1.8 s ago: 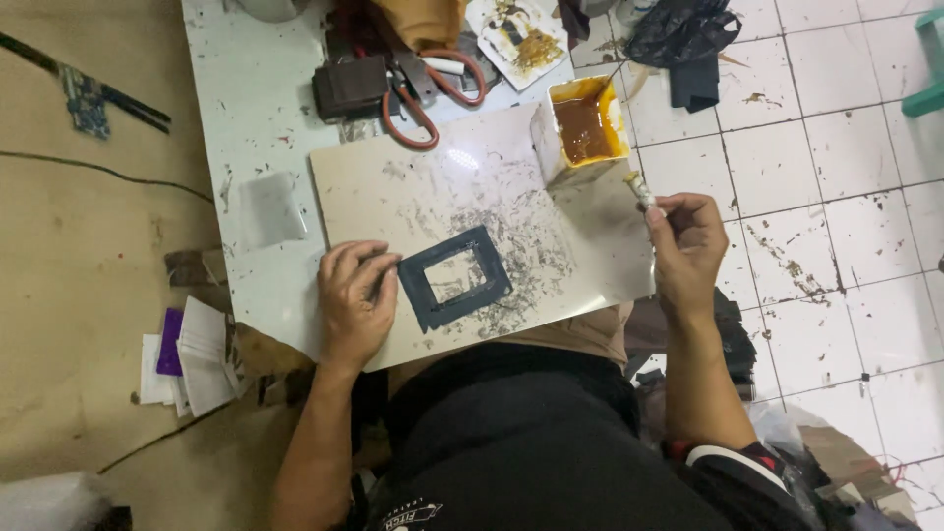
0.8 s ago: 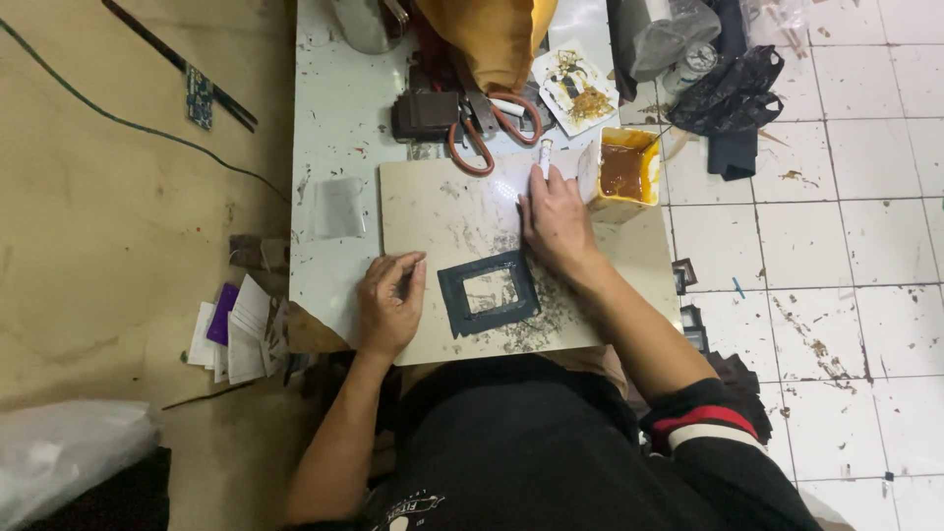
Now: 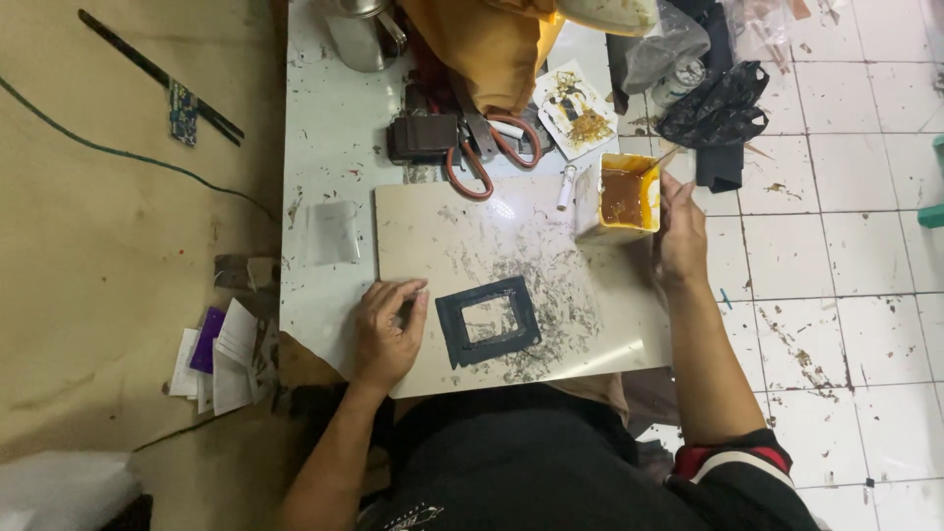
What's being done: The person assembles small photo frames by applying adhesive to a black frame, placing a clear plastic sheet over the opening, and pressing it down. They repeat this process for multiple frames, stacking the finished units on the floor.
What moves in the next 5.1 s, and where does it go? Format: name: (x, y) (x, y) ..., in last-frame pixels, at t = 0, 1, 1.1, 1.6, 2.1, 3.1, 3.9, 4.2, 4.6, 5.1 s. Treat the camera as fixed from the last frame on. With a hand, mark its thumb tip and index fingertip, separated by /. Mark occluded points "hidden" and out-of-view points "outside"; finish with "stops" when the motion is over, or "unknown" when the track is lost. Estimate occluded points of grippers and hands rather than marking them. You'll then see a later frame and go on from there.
yellow glue container: (621, 199) (621, 199) (621, 199) (621, 199) (621, 199) (621, 199) (621, 199) (621, 199) (612, 226) (579, 109)
glue-stained white paper cover: (574, 111) (568, 101) (568, 96) (936, 46) (647, 176) (646, 157) (607, 171) (608, 185) (627, 185) (590, 67)
right hand: (693, 189)/(662, 174) (573, 157)/(580, 104) (584, 142)/(582, 108) outside (686, 205)/(701, 189) (654, 212)/(642, 193) (571, 193)/(596, 130) (574, 219)/(613, 153) (602, 236)/(646, 168) (575, 115)/(610, 46)

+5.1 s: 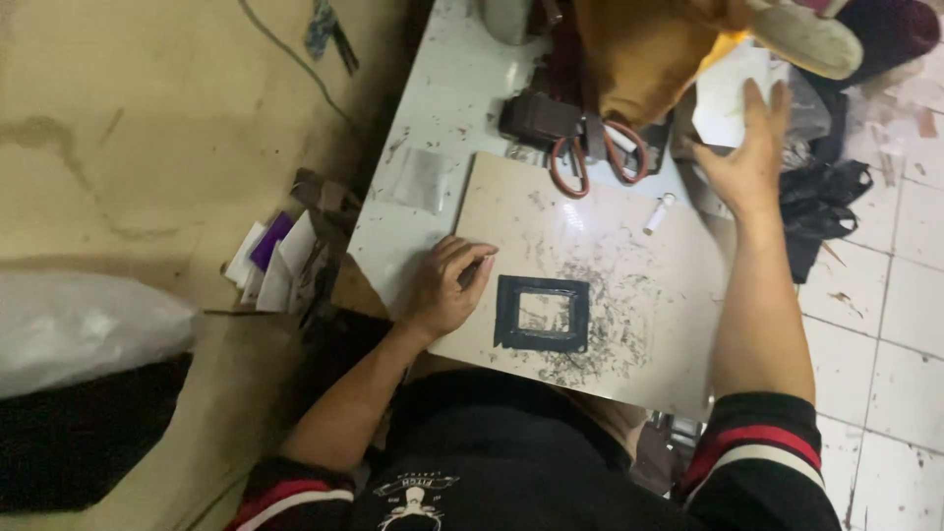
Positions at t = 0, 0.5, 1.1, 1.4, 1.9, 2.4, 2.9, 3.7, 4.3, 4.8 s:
glue-stained white paper cover: (733, 91) (737, 125) stops
clear plastic sheet: (422, 178) (420, 176) (529, 287) (548, 342) (545, 330) (548, 304) (544, 305) (543, 304) (535, 304) (561, 306)
left hand: (490, 258)/(494, 253) (411, 180)/(395, 165) (534, 309)/(531, 249) (518, 334)/(512, 292) (520, 323)/(511, 335) (526, 301)/(506, 312) (523, 298)/(504, 312) (527, 299)/(502, 313) (516, 304)/(519, 289) (555, 325)/(556, 298)
right hand: (687, 140)/(751, 82) (717, 267)/(715, 250) (527, 330)/(540, 288) (570, 345)/(560, 346) (575, 332)/(579, 346) (574, 303)/(586, 321) (570, 303)/(585, 320) (568, 302)/(587, 324) (551, 281)/(587, 239) (572, 304)/(616, 246)

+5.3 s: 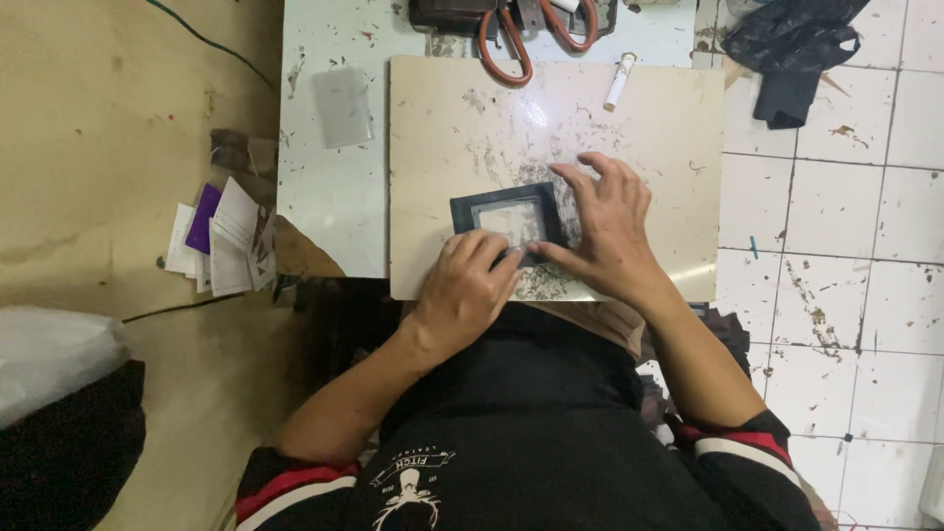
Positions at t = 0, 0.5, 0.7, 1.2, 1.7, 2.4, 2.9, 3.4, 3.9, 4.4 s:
black rectangular frame: (507, 226) (499, 229) (492, 231) (496, 228) (511, 227) (511, 234) (524, 240) (559, 247) (745, 295) (883, 308)
clear plastic sheet: (510, 224) (499, 230) (488, 230) (492, 230) (509, 228) (519, 235) (529, 241) (572, 249) (759, 301) (885, 308)
left hand: (518, 272)/(517, 258) (489, 278)/(488, 258) (486, 284)/(480, 265) (490, 263)/(482, 240) (500, 237)/(501, 209) (422, 218)/(407, 244) (458, 209)/(442, 186) (484, 224)/(484, 220) (642, 280)/(653, 242) (648, 251)/(656, 234)
right hand: (533, 247)/(551, 166) (498, 257)/(502, 164) (493, 237)/(481, 147) (479, 206)/(485, 117) (518, 205)/(535, 127) (423, 210)/(416, 148) (554, 165)/(510, 114) (511, 266)/(540, 192) (710, 289)/(695, 275) (876, 307)/(876, 302)

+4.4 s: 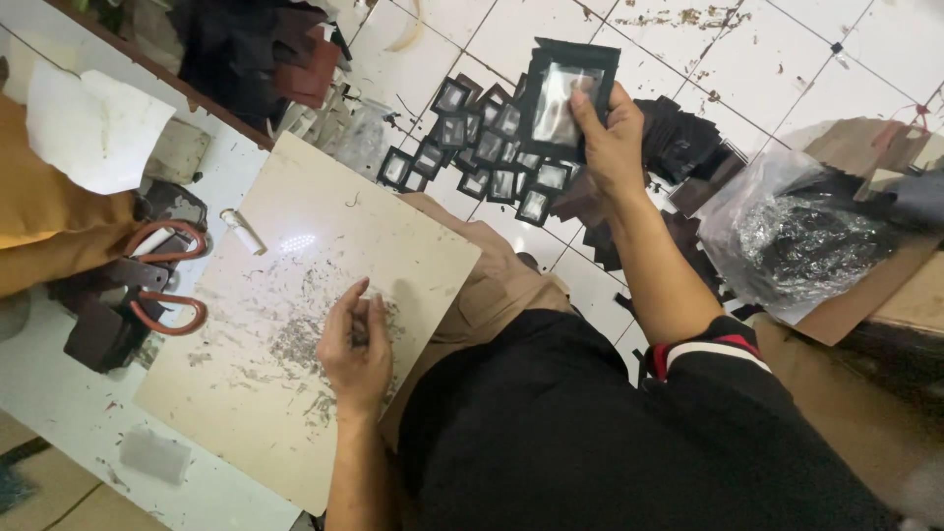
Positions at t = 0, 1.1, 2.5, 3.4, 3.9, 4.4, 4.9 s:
black rectangular frame: (566, 100) (478, 220) hidden hidden hidden hidden hidden
clear plastic sheet: (563, 102) (478, 220) hidden hidden hidden hidden hidden
clear plastic sheet: (155, 454) (155, 454) (155, 454) (155, 454) (155, 454) (159, 443) (163, 432)
left hand: (376, 299)/(365, 284) (338, 312)/(335, 290) (299, 384)/(236, 379) (356, 371)/(324, 361) (319, 352)/(297, 338) (189, 431)/(106, 431) (189, 435)/(143, 434)
right hand: (574, 93)/(575, 84) (364, 271)/(345, 267) (191, 341)/(195, 346) (197, 323)/(197, 330) (189, 331)/(196, 336) (190, 343)/(198, 348) (198, 338)/(202, 340)

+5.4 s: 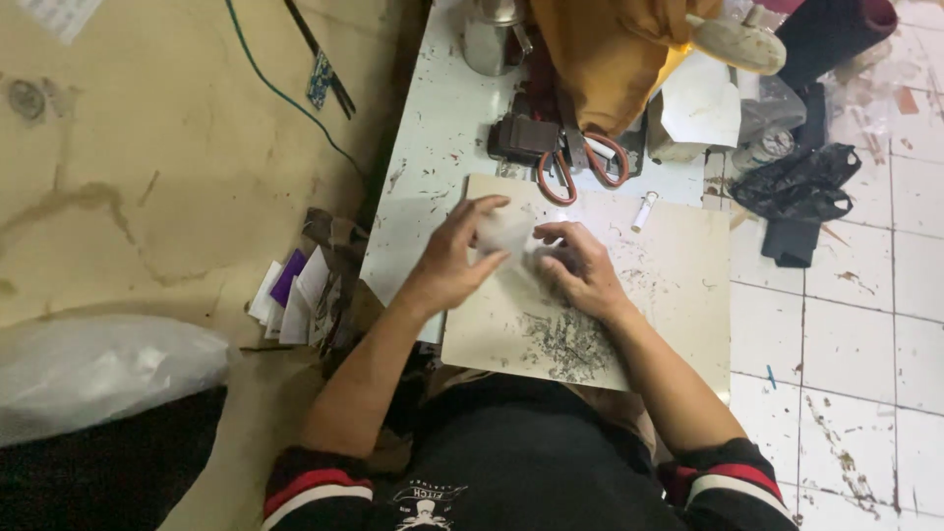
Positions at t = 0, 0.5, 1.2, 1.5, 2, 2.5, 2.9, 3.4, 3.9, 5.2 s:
small white glue applicator stick: (645, 211) (645, 211) (645, 211) (645, 202) (633, 155) (611, 148) stops
clear plastic sheet: (504, 232) (551, 231) (542, 268) (537, 272) (531, 271) (531, 268) (535, 271) (554, 276) (548, 280) hidden
left hand: (502, 260)/(505, 200) (531, 303)/(524, 255) (526, 277)/(515, 277) (530, 276)/(512, 279) (526, 278)/(510, 276) (524, 277)/(510, 275) (527, 279)/(511, 274) (541, 279)/(521, 280) (534, 281)/(518, 280) (515, 274)/(506, 268)
right hand: (538, 260)/(536, 233) (556, 231)/(554, 241) (557, 254)/(560, 266) (635, 215)/(660, 230) (616, 174)/(622, 188) (601, 164)/(613, 180) (625, 202)/(633, 215) (607, 240)/(616, 241) (609, 241)/(606, 236) (592, 266)/(565, 229)

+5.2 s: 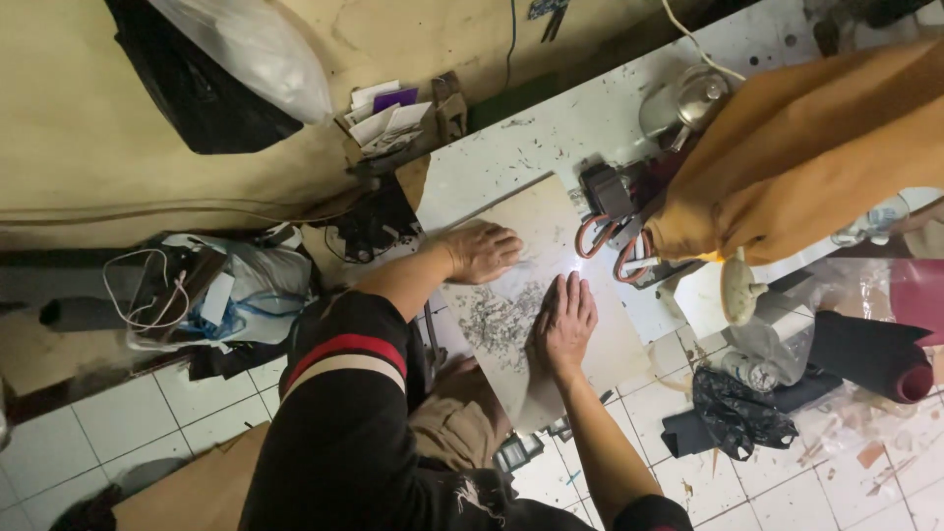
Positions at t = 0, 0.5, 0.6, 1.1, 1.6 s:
left hand: (508, 266)/(508, 257) (508, 267)/(511, 258) (506, 268)/(512, 261) (474, 296)/(476, 266) (284, 493)/(290, 418)
right hand: (550, 311)/(562, 277) (548, 315)/(561, 277) (547, 317)/(561, 281) (554, 312)/(564, 284) (332, 489)/(321, 473)

